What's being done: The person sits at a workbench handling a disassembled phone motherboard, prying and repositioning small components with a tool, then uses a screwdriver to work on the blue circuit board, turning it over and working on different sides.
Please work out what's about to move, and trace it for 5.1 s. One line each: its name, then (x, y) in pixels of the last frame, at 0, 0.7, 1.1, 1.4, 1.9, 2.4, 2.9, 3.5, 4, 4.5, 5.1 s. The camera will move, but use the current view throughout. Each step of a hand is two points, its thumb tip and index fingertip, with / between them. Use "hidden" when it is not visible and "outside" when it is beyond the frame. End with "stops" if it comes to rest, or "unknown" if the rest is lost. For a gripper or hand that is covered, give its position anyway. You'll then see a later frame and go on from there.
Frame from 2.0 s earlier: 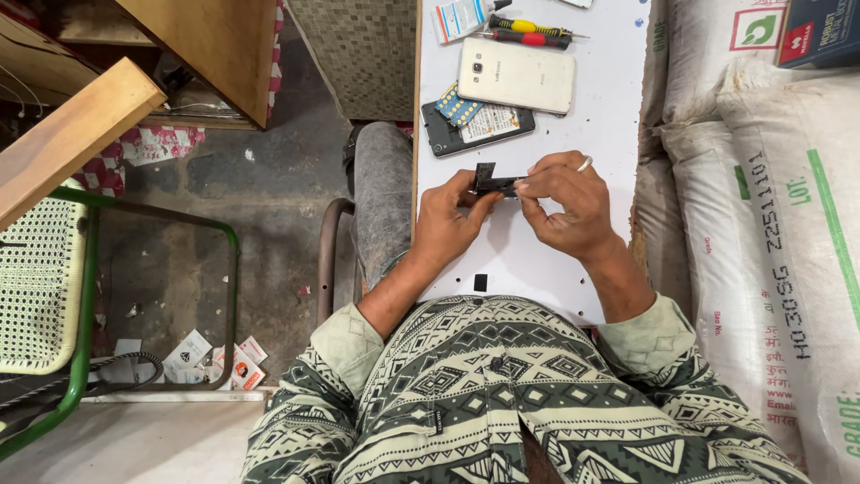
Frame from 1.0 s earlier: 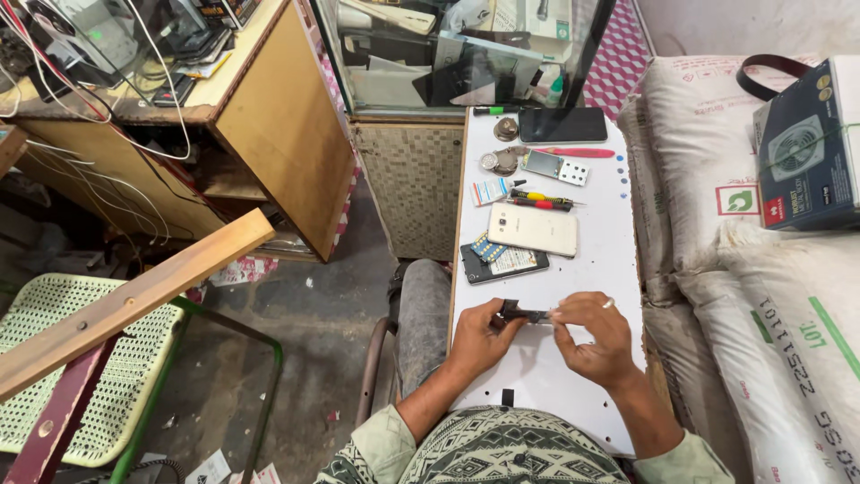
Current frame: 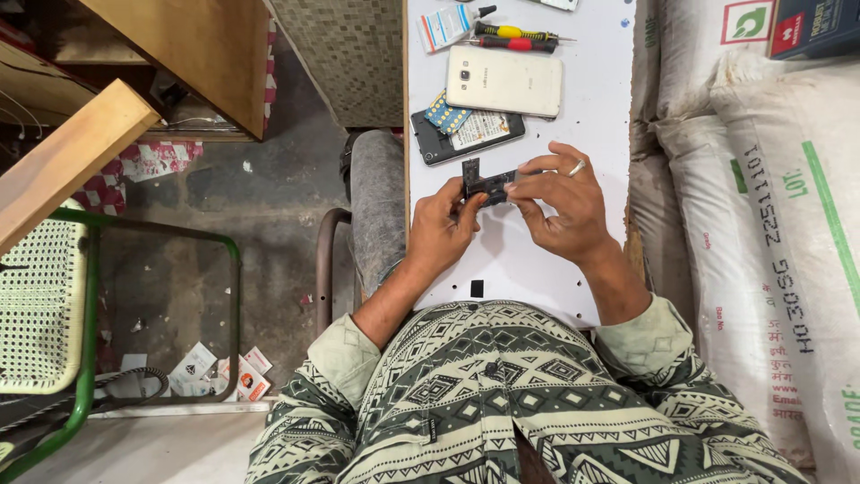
left hand: (483, 195)/(480, 188) (493, 191)/(484, 191) (494, 188)/(489, 181) (500, 192)/(494, 178) (493, 193)/(492, 181) stops

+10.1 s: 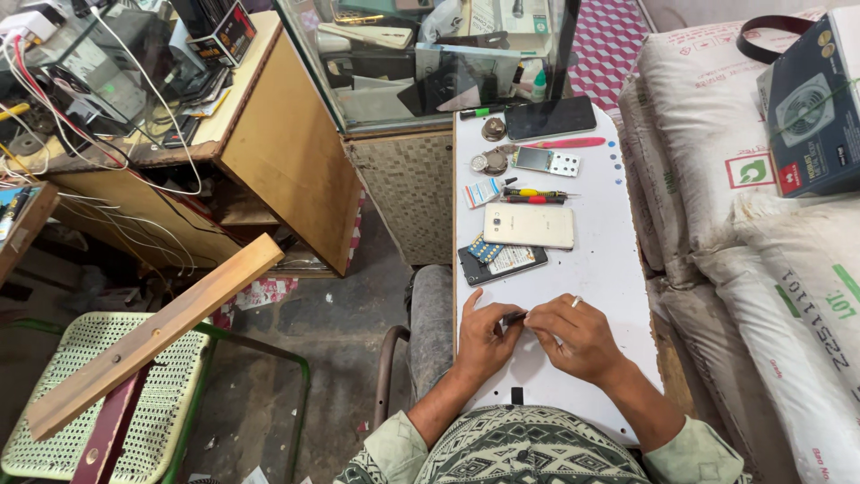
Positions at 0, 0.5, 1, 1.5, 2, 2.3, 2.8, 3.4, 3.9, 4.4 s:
blue phone circuit board: (513, 317) (532, 304) (525, 307) (517, 304) (508, 301) (520, 311) (520, 311) (531, 310) (519, 306) (529, 320)
small metal blade tool: hidden (530, 319) (571, 326) (571, 319) (535, 311) (537, 317) (542, 324) (544, 323) (539, 313) (557, 301)
left hand: (523, 321)/(521, 315) (523, 318)/(520, 312) (520, 315)/(512, 314) (515, 312)/(509, 310) (515, 311)/(501, 293) (520, 326)/(502, 290) (511, 314)/(504, 290) (524, 323)/(525, 299) (503, 311)/(496, 287) (507, 308)/(505, 292)
right hand: (537, 325)/(533, 322) (540, 332)/(537, 329) (576, 329)/(580, 322) (585, 335)/(574, 318) (544, 320)/(538, 310) (546, 320)/(546, 310) (544, 326)/(546, 317) (547, 326)/(547, 319) (544, 318)/(546, 312) (562, 303)/(555, 295)

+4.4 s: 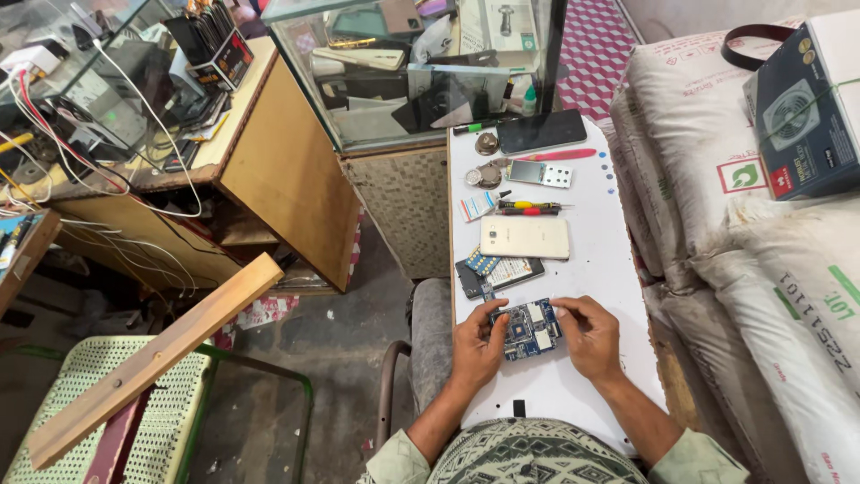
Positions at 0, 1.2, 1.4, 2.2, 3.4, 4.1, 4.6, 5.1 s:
blue phone circuit board: (528, 329) (530, 325) (525, 330) (482, 343) stops
small metal blade tool: (555, 309) (545, 312) (540, 315) (521, 326) (508, 339) (487, 355) stops
left hand: (505, 318)/(503, 301) (515, 334)/(502, 309) (515, 338)/(504, 313) (445, 342)/(459, 326) (466, 369)/(473, 338) stops
right hand: (560, 311)/(553, 303) (552, 336)/(543, 318) (553, 343)/(539, 323) (526, 356)/(521, 336) (520, 348)/(512, 338) (499, 367)/(488, 360) stops

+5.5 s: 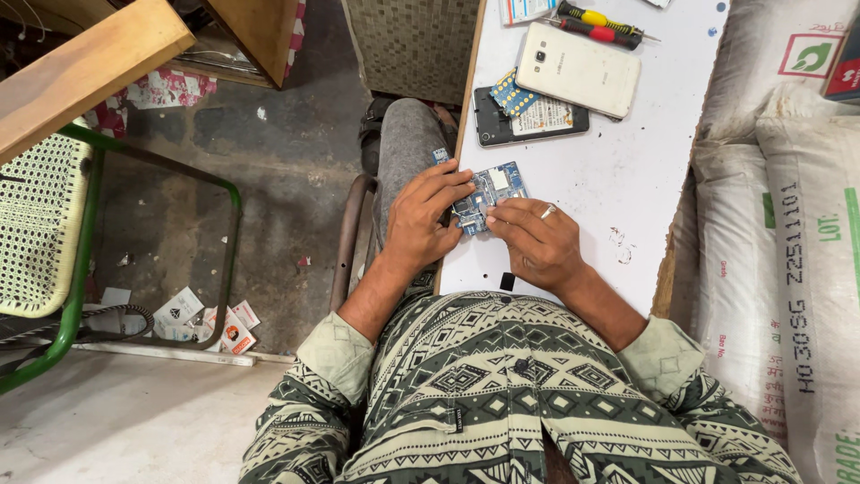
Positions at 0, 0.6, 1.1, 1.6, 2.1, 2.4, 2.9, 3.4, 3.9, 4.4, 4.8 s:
blue phone circuit board: (488, 195) (488, 195) (490, 195) (488, 195) (485, 198) (498, 187) (541, 205) stops
small metal blade tool: (484, 210) (484, 210) (489, 211) (483, 205) (554, 186) (586, 189) (589, 190) (592, 187) (591, 180) stops
left hand: (454, 218)/(470, 188) (455, 217)/(470, 186) (453, 217)/(470, 187) (455, 216)/(470, 186) (447, 211)/(464, 187) (450, 193)/(473, 181) (492, 221)/(522, 195) (511, 235)/(523, 190) (499, 191)/(493, 145) (450, 163)/(439, 127) (442, 171)/(435, 136)
right hand: (503, 225)/(491, 221) (504, 225)/(490, 221) (501, 224)/(492, 222) (499, 221)/(488, 216) (562, 196)/(562, 189) (580, 208)/(582, 197) (574, 195)/(577, 183) (577, 193)/(580, 177) (624, 184)/(698, 152) (630, 176)/(661, 137) (628, 181)/(663, 140)

